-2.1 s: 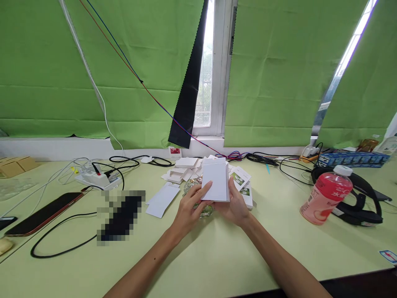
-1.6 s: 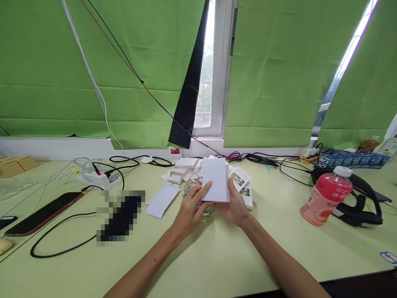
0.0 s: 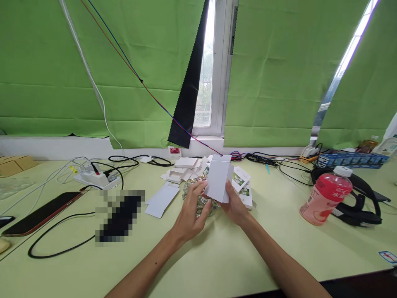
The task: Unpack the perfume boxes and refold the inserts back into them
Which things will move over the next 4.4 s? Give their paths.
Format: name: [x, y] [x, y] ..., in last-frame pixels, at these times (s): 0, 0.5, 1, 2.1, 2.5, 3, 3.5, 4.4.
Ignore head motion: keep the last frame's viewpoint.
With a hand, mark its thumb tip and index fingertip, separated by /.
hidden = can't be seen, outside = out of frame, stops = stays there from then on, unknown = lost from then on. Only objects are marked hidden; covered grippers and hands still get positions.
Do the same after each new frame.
white cardboard insert: [219, 179] [213, 183] [206, 189] [205, 189] [202, 188] [200, 187] [205, 191] [209, 195]
left hand: [208, 202]/[209, 184] [203, 202]/[204, 183] [208, 205]/[199, 178] [207, 203]/[204, 178] [203, 198]/[201, 179] [202, 197]/[198, 178] [208, 202]/[203, 183] [212, 206]/[208, 184]
right hand: [226, 180]/[213, 177] [207, 201]/[208, 177] [203, 208]/[208, 177] [201, 209]/[207, 177] [200, 213]/[207, 175] [212, 195]/[214, 174] [246, 182]/[233, 168] [246, 192]/[226, 173]

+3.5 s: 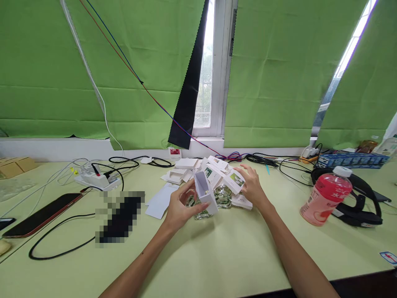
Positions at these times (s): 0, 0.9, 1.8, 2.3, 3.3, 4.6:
white cardboard insert: [205, 192] [209, 196] [207, 194] [202, 191] [200, 189] [193, 184]
white perfume box with green picture: [234, 180] [235, 181] [236, 178] [242, 172] hidden [217, 216]
left hand: [208, 203]/[203, 184] [212, 207]/[208, 185] [208, 204]/[205, 185] [202, 197]/[201, 183] [196, 192]/[199, 185] [184, 181]/[190, 181]
right hand: [246, 183]/[233, 169] [246, 193]/[226, 174] [241, 187]/[232, 169] [228, 181]/[247, 159] [231, 191]/[242, 167] [212, 214]/[214, 183]

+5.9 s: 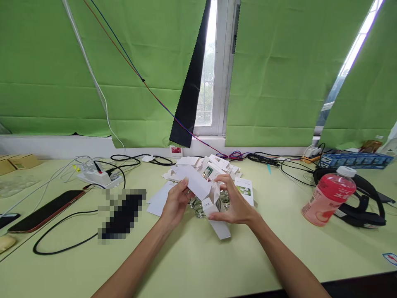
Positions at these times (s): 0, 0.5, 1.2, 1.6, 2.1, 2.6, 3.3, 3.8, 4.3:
white cardboard insert: [195, 182] [195, 182] [196, 182] [197, 183] [198, 185] [198, 186] [200, 187] stops
left hand: [188, 178]/[194, 178] [187, 178]/[192, 178] [188, 179]/[193, 182] [192, 182]/[195, 180] [194, 186]/[195, 185] [194, 186]/[196, 186] [194, 184]/[199, 181] [195, 184]/[200, 181] [201, 191]/[204, 181]

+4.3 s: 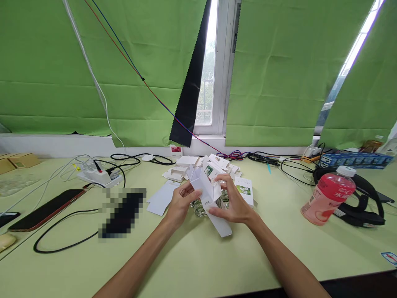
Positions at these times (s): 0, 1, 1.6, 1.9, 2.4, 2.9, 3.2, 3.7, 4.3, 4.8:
white cardboard insert: [202, 186] [207, 189] [208, 191] [209, 191] [208, 191] [209, 191] [209, 191] [209, 192] [211, 192] [214, 191]
left hand: [201, 190]/[204, 180] [209, 197]/[209, 180] [211, 199]/[210, 183] [211, 201]/[210, 183] [211, 198]/[206, 176] [209, 195]/[200, 170] [209, 195]/[201, 169] [209, 195]/[203, 175] [208, 195]/[204, 183] [210, 198]/[209, 187]
right hand: [209, 211]/[214, 182] [209, 210]/[212, 175] [209, 210]/[208, 176] [209, 210]/[208, 177] [209, 208]/[209, 177] [210, 207]/[208, 179] [210, 206]/[209, 181] [210, 206]/[209, 184] [211, 204]/[211, 184] [212, 202]/[214, 184]

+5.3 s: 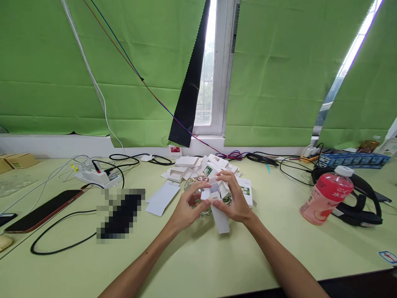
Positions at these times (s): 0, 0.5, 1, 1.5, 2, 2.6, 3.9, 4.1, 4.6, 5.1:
white cardboard insert: [215, 191] [214, 191] [213, 191] [212, 190] [225, 180] [242, 174] hidden hidden hidden hidden
white perfume box with green picture: [220, 214] [220, 212] [219, 212] [220, 213] [226, 196] [243, 184] [238, 176] [239, 175] [240, 176] [243, 179]
left hand: [210, 198]/[212, 188] [210, 199]/[212, 189] [208, 199]/[209, 193] [209, 199]/[210, 193] [206, 197]/[205, 184] [207, 197]/[207, 189] [214, 209]/[215, 200] [217, 217]/[219, 208] [216, 213]/[218, 207] [216, 213]/[218, 210]
right hand: [213, 201]/[216, 182] [213, 201]/[217, 181] [210, 204]/[214, 181] [212, 204]/[214, 182] [224, 192]/[232, 168] [239, 175]/[257, 157] [229, 182]/[231, 166] [229, 180]/[231, 166] [232, 173]/[230, 169] [251, 174]/[256, 173]

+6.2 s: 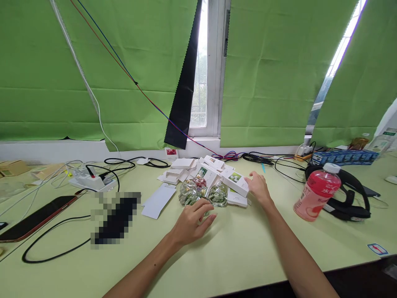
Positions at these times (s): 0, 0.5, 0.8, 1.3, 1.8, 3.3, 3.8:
white cardboard insert: [158, 201] [158, 201] [158, 201] [158, 201] [159, 199] [170, 179] [188, 179]
left hand: [212, 215]/[214, 213] [212, 215]/[215, 213] [207, 209]/[210, 207] [170, 183]/[171, 178] [172, 196]/[162, 192] [177, 183]/[164, 170] [193, 188]/[177, 169]
right hand: [247, 178]/[248, 176] [246, 178]/[248, 175] [246, 173]/[247, 171] [227, 177]/[225, 182] [225, 178]/[224, 184] [222, 179]/[224, 190] [215, 186]/[213, 178]

